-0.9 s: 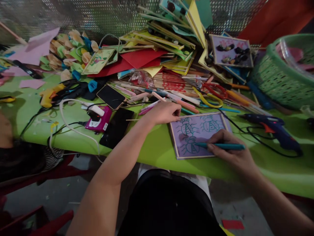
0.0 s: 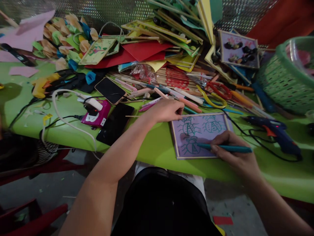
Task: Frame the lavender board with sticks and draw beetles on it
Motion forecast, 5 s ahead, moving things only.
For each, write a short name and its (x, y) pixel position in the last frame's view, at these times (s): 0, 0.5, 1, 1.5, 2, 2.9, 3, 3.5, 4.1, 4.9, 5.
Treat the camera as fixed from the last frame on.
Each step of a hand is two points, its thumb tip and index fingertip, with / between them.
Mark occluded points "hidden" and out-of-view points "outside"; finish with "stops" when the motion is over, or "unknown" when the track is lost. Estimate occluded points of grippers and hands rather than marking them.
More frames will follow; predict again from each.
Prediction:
teal marker pen: (227, 148) (225, 149) (227, 150) (225, 149) (226, 151) (217, 147) stops
right hand: (209, 145)/(215, 147) (208, 146)/(214, 148) (209, 147)/(215, 149) (209, 147)/(215, 149) (209, 148)/(215, 150) (202, 145)/(207, 145) (202, 145)/(207, 146) (201, 145)/(206, 146) (202, 146)/(207, 147) stops

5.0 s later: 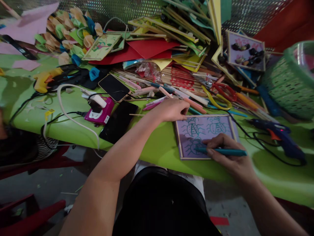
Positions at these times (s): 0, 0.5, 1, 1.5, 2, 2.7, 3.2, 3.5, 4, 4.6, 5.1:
teal marker pen: (221, 151) (222, 152) (221, 153) (224, 151) (222, 151) (222, 151) (228, 150) (228, 149) (225, 149) (227, 150) (237, 149)
right hand: (205, 148)/(210, 150) (206, 149)/(211, 150) (206, 150)/(211, 152) (208, 146)/(213, 148) (206, 147)/(211, 148) (206, 148)/(211, 150) (210, 146)/(215, 148) (212, 144)/(217, 147) (210, 145)/(215, 148) (212, 146)/(217, 150) (220, 144)/(224, 146)

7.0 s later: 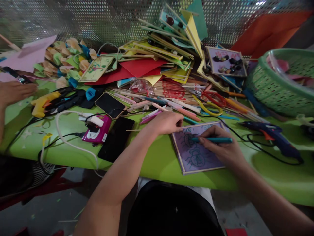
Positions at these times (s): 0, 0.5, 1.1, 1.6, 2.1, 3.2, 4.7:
teal marker pen: (211, 140) (210, 140) (211, 141) (216, 139) (215, 138) (233, 135) (234, 138)
right hand: (196, 138)/(202, 140) (196, 139)/(201, 141) (197, 139)/(203, 141) (202, 135)/(210, 139) (201, 135)/(208, 139) (219, 130)/(221, 131) (219, 135)/(226, 138)

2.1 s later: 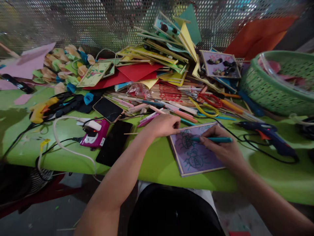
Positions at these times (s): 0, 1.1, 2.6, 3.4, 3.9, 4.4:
teal marker pen: (211, 139) (229, 135) (230, 138) (231, 140) (235, 138) (235, 138)
right hand: (198, 137)/(205, 140) (215, 131)/(218, 132) (215, 136)/(222, 139) (218, 137)/(224, 140) (221, 134)/(228, 137) (221, 134)/(228, 138)

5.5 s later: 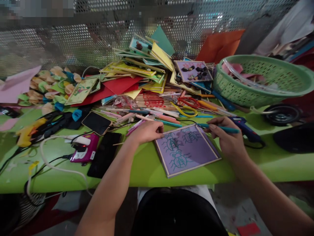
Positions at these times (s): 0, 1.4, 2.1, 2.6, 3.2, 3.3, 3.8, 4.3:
teal marker pen: (219, 128) (237, 124) (234, 124) (232, 127) (217, 149) (216, 149) (215, 148) (217, 149)
left hand: (162, 136)/(161, 134) (178, 128)/(177, 125) (180, 125)/(183, 109) (180, 132)/(183, 124) stops
right hand: (208, 125)/(210, 125) (231, 118)/(230, 120) (230, 117)/(227, 121) (223, 125)/(222, 123) (204, 146)/(209, 147) (203, 147)/(209, 148) (202, 146)/(207, 148) (204, 146)/(211, 150)

